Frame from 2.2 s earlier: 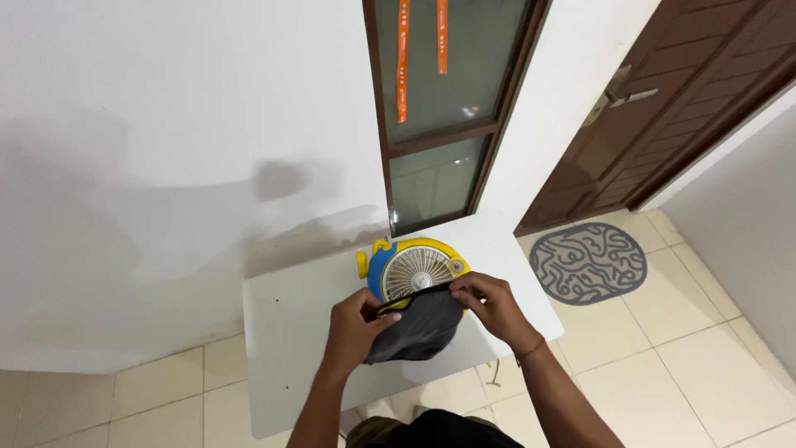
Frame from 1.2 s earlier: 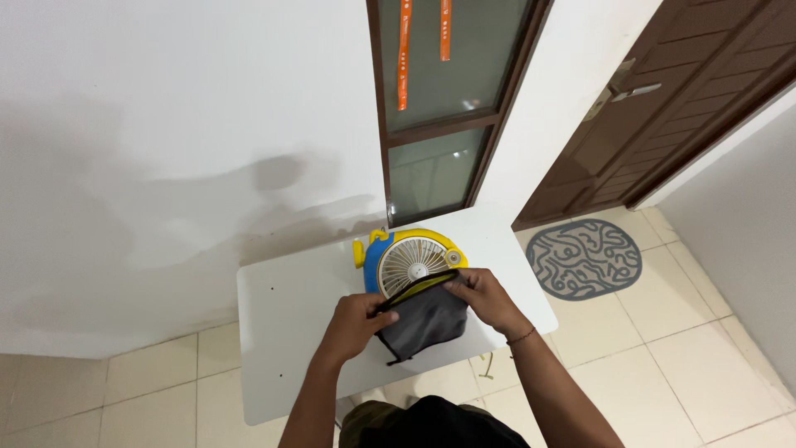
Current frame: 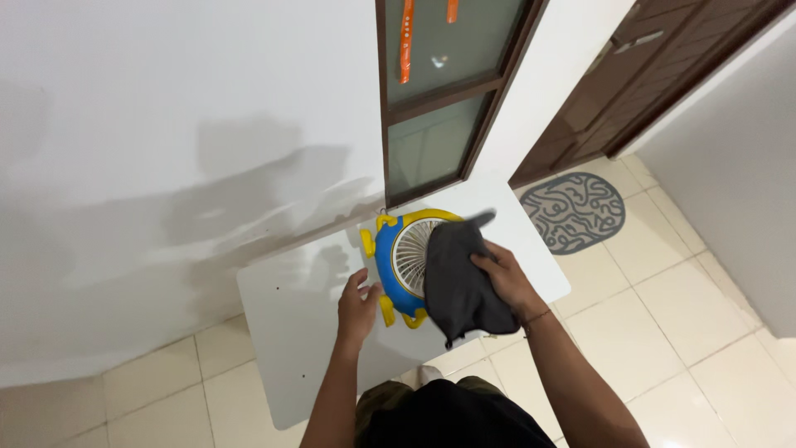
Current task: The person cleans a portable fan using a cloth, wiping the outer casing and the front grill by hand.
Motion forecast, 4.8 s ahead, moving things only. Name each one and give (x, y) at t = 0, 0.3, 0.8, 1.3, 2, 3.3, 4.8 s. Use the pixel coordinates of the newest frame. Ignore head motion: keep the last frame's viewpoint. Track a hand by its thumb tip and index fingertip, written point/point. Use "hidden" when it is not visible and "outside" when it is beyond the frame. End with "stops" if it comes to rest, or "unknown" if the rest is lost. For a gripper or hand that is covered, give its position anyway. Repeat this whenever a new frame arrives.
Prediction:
yellow and blue minion portable fan: (415, 261) (415, 261) (427, 255) (428, 252) (429, 250) (421, 254) (429, 256)
dark gray cleaning cloth: (463, 280) (429, 252) (423, 274) (415, 269) (407, 262) (465, 257) (406, 285)
left hand: (377, 284)/(365, 270) (383, 294)/(367, 274) (395, 304)/(383, 278) (396, 299)/(396, 288) (399, 302)/(391, 285) (398, 304)/(383, 278) (394, 305)/(394, 299)
right hand: (470, 260)/(460, 248) (419, 286)/(417, 257) (406, 306)/(399, 280) (392, 295)/(383, 272) (388, 289)/(379, 265) (447, 271)/(458, 247) (395, 313)/(383, 279)

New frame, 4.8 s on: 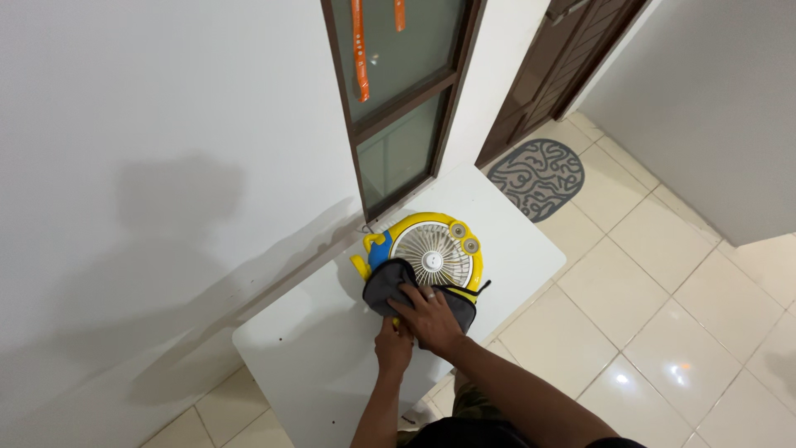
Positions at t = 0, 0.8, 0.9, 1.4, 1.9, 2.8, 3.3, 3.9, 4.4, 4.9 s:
dark gray cleaning cloth: (414, 299) (472, 275) (472, 272) (473, 264) (457, 245) (459, 242) (474, 276) (467, 259) (467, 265) (472, 279)
left hand: (405, 320)/(402, 314) (403, 322)/(382, 300) (404, 322)/(381, 301) (424, 290)/(399, 263) (444, 266)/(431, 242) stops
right hand: (410, 330)/(390, 299) (460, 284)/(467, 257) (461, 279)/(465, 252) (468, 272)/(471, 246) (450, 248)/(445, 225) (450, 225)/(451, 208) (464, 275)/(480, 250) (458, 255)/(461, 230) (469, 231)/(468, 226) (467, 271)/(484, 250)

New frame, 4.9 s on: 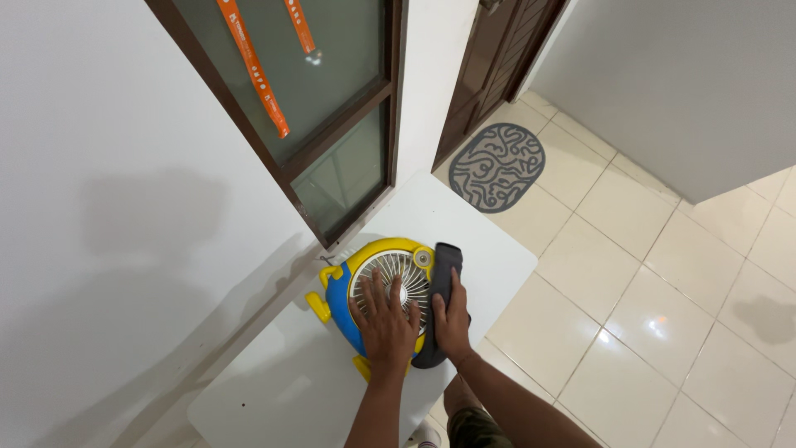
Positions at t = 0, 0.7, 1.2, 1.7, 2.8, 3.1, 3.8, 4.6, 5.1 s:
yellow and blue minion portable fan: (387, 296) (386, 298) (378, 301) (379, 308) (382, 302) (381, 303) (374, 310) (377, 304) (377, 304)
dark gray cleaning cloth: (443, 302) (447, 305) (415, 269) (400, 292) (422, 324) (422, 326) (417, 334) (393, 422) (417, 399)
left hand: (412, 303)/(394, 276) (412, 307)/(394, 281) (386, 337)/(361, 323) (362, 301)/(354, 285) (380, 285)/(370, 273) (411, 325)/(381, 283) (399, 321)/(386, 291) (383, 407)/(376, 377) (379, 406)/(385, 391)
right hand: (436, 296)/(451, 270) (435, 266)/(434, 257) (401, 288)/(396, 248) (394, 298)/(380, 278) (431, 318)/(435, 292) (438, 301)/(442, 299) (423, 334)/(421, 297) (413, 404)/(403, 376) (449, 374)/(453, 365)

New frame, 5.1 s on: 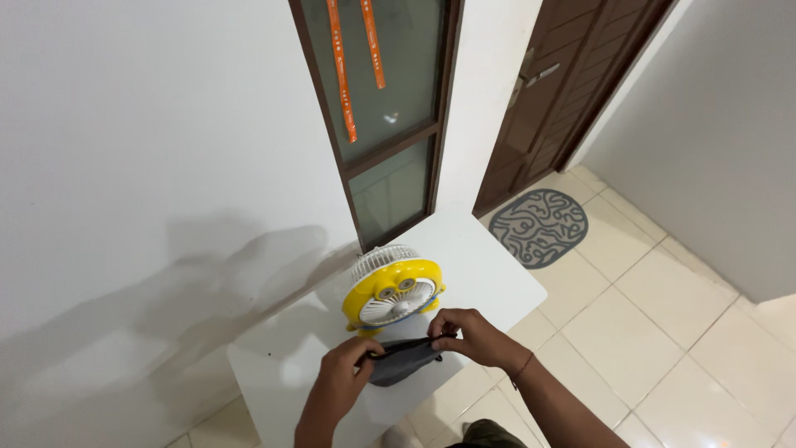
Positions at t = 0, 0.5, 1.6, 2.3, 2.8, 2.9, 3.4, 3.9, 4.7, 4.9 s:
yellow and blue minion portable fan: (391, 290) (391, 290) (391, 290) (383, 284) (371, 286) (371, 282) (379, 285) (379, 285) (380, 277) (390, 274)
dark gray cleaning cloth: (403, 360) (430, 352) (413, 331) (382, 276) (380, 279) (385, 279) (375, 277) (375, 276) (415, 282) (424, 287)
left hand: (370, 358)/(378, 346) (403, 348)/(399, 337) (391, 319)/(382, 315) (362, 306)/(331, 263) (360, 308)/(332, 260) (362, 305)/(343, 267) (355, 306)/(351, 284) (359, 303)/(350, 279) (362, 290)/(345, 259) (400, 254)/(384, 236)
right hand: (434, 346)/(439, 340) (463, 328)/(459, 322) (440, 302)/(435, 301) (366, 300)/(361, 266) (380, 275)/(381, 256) (393, 265)/(393, 250) (359, 286)/(358, 270) (365, 279)/(366, 266) (423, 282)/(422, 251) (431, 284)/(431, 255)

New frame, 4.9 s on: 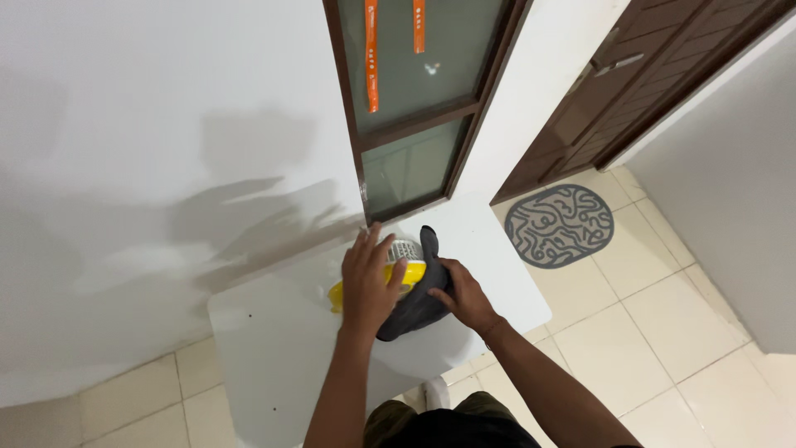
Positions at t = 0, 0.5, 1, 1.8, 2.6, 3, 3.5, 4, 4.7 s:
yellow and blue minion portable fan: (388, 276) (392, 277) (398, 276) (398, 299) (390, 304) stops
dark gray cleaning cloth: (423, 294) (429, 309) (429, 315) (446, 281) (470, 282) (435, 287) (416, 266) (431, 275) (453, 306)
left hand: (403, 260)/(391, 236) (413, 249)/(406, 241) (420, 253)/(408, 239) (370, 276)/(343, 278) (341, 299)/(339, 319) (410, 299)/(393, 273) (407, 295)/(391, 273) (406, 288)/(389, 268) (403, 287)/(381, 269)
right hand: (431, 293)/(438, 261) (439, 299)/(443, 277) (444, 295)/(440, 281) (456, 269)/(451, 254) (483, 266)/(485, 266) (445, 273)/(451, 252) (407, 270)/(400, 244) (424, 279)/(417, 255) (444, 322)/(446, 291)

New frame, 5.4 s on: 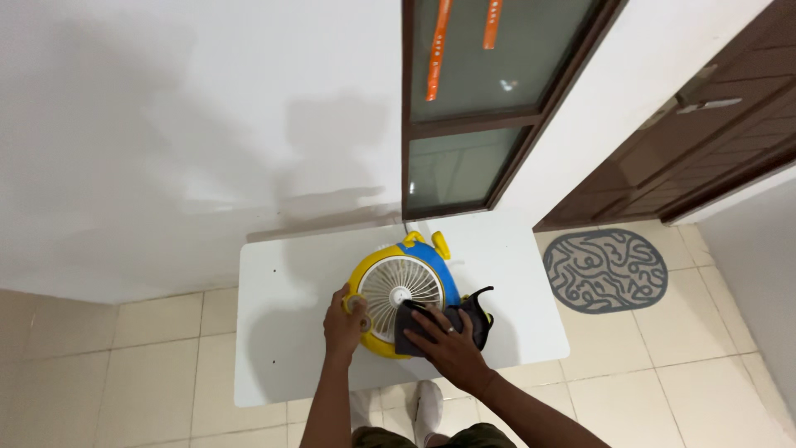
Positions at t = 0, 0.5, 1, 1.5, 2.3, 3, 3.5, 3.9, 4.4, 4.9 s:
dark gray cleaning cloth: (438, 326) (392, 327) (365, 305) (353, 303) (417, 328) (438, 319) (426, 274) (421, 261) (437, 299) (434, 328)
left hand: (363, 300)/(346, 286) (344, 296)/(347, 281) (342, 297)/(347, 283) (337, 295)/(343, 278) (348, 285)/(344, 266) (403, 302)/(397, 268) (407, 301)/(399, 269) (407, 301)/(396, 264) (401, 295)/(395, 266) (399, 296)/(392, 266)
right hand: (426, 354)/(410, 331) (373, 349)/(360, 320) (350, 305)/(352, 276) (335, 322)/(335, 295) (392, 337)/(412, 313) (422, 316)/(446, 295) (411, 273)/(415, 245) (402, 256)/(404, 232) (421, 295)/(434, 266) (414, 331)/(432, 304)

